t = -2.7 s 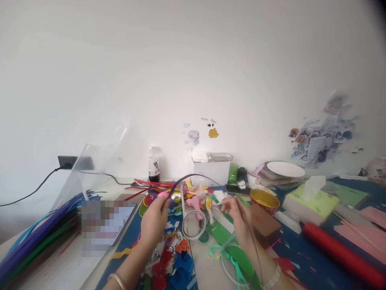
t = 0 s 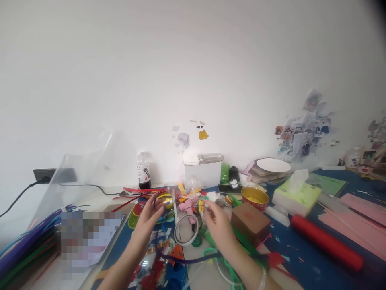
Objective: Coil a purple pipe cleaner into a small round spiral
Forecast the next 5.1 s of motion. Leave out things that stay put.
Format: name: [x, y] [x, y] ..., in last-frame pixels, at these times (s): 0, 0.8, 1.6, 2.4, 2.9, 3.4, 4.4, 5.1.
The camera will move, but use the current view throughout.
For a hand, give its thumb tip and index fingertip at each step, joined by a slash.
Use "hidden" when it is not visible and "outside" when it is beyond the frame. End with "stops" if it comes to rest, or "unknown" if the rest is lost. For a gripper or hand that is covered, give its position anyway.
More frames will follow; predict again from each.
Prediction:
purple pipe cleaner: [181, 261] [190, 198] [176, 203] [174, 204] stops
left hand: [164, 204]/[157, 193] [189, 242]/[194, 232] [190, 231]/[192, 225] [186, 226]/[192, 221] [184, 225]/[189, 225] [185, 226]/[190, 226] [186, 226]/[190, 231] [185, 227]/[188, 231]
right hand: [206, 211]/[201, 200] [223, 194]/[223, 197] [198, 209]/[200, 211] stops

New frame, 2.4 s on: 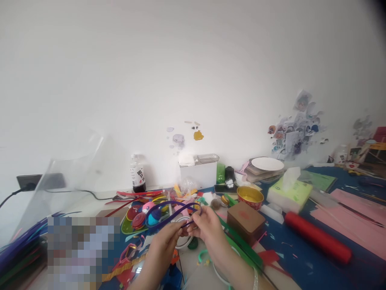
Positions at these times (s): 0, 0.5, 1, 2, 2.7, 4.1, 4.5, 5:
purple pipe cleaner: [169, 208] [167, 207] [169, 208] [168, 208] [167, 206] [193, 201] stops
left hand: [181, 229]/[188, 224] [180, 228]/[185, 228] [181, 229]/[186, 229] [181, 230]/[186, 234] [181, 230]/[184, 235] [184, 237]/[185, 238] [182, 235]/[186, 231] [185, 245]/[192, 240]
right hand: [193, 212]/[195, 215] [193, 212]/[197, 216] [194, 211]/[195, 214] [193, 212]/[196, 216] [193, 212]/[196, 215] [188, 230]/[186, 240] [192, 235]/[182, 225] [191, 239]/[181, 221]

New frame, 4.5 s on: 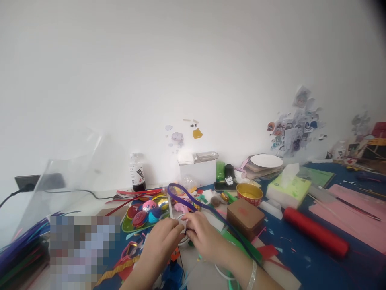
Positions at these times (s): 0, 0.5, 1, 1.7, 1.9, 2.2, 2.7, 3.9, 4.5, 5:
purple pipe cleaner: [193, 199] [193, 200] [194, 201] [191, 198] [190, 206] [192, 207] stops
left hand: [182, 232]/[186, 228] [185, 242]/[193, 236] [184, 241]/[192, 237] [183, 239]/[192, 231] [183, 238]/[189, 230] [182, 240]/[190, 237] [184, 241]/[190, 237] [184, 242]/[188, 244] [182, 239]/[190, 236] [184, 240]/[189, 238]
right hand: [192, 232]/[182, 223] [191, 236]/[181, 218] [186, 234]/[189, 241] [191, 233]/[185, 232] [190, 234]/[184, 221] [187, 235]/[182, 225] [188, 233]/[192, 240] [184, 235]/[186, 242] [185, 236]/[180, 218] [183, 236]/[188, 242]

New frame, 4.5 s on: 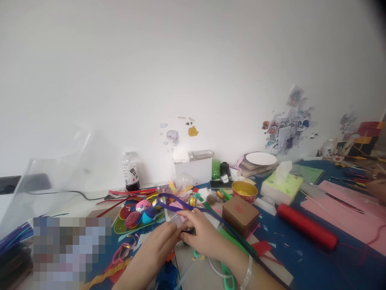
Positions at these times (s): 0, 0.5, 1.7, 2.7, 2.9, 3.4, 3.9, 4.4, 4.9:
right hand: [179, 236]/[174, 218] [178, 237]/[183, 242] [180, 230]/[181, 238] [183, 231]/[176, 206] [181, 232]/[177, 215] [180, 231]/[182, 239] [177, 238]/[180, 235] [180, 232]/[181, 238] [181, 231]/[185, 244]

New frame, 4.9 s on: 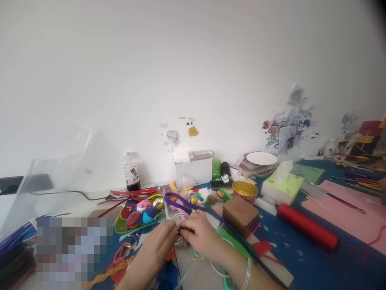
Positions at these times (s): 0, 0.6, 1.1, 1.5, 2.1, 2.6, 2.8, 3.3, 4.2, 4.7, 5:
purple pipe cleaner: [190, 207] [190, 208] [190, 208] [190, 208] [183, 211] [182, 211] [182, 211] [189, 210] stops
left hand: [175, 238]/[183, 230] [176, 237]/[183, 230] [175, 237]/[184, 230] [175, 237]/[183, 226] [184, 238]/[181, 241] [185, 237]/[183, 240] [187, 242]/[183, 243] [186, 251]/[180, 254] [188, 243]/[187, 243] [185, 240]/[185, 241] [186, 240]/[183, 244]
right hand: [182, 231]/[186, 244] [180, 232]/[183, 240] [181, 231]/[183, 240] [180, 231]/[177, 229] [180, 238]/[174, 232] [179, 237]/[175, 232] [178, 240]/[175, 238] [178, 251]/[171, 243] [183, 239]/[183, 242] [179, 241]/[180, 239] [177, 245]/[177, 237]

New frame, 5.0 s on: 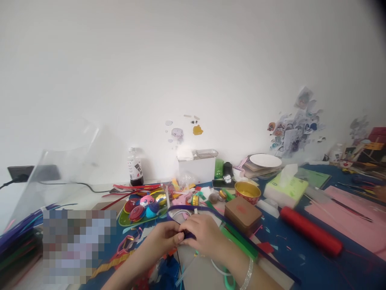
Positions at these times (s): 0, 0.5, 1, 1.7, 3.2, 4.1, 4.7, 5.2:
purple pipe cleaner: [192, 207] [193, 207] [192, 206] [190, 208] [189, 208] [193, 208] [233, 224] [212, 207]
left hand: [189, 235]/[185, 240] [190, 234]/[187, 241] [190, 233]/[186, 239] [188, 241]/[183, 241] [184, 236]/[178, 242] [192, 232]/[187, 244] [179, 221]/[173, 233] [185, 252]/[179, 258]
right hand: [179, 240]/[180, 232] [181, 235]/[185, 234] [179, 239]/[178, 233] [181, 242]/[178, 235] [185, 234]/[177, 218] [182, 244]/[185, 234] [189, 228]/[184, 226] [188, 255]/[176, 240]

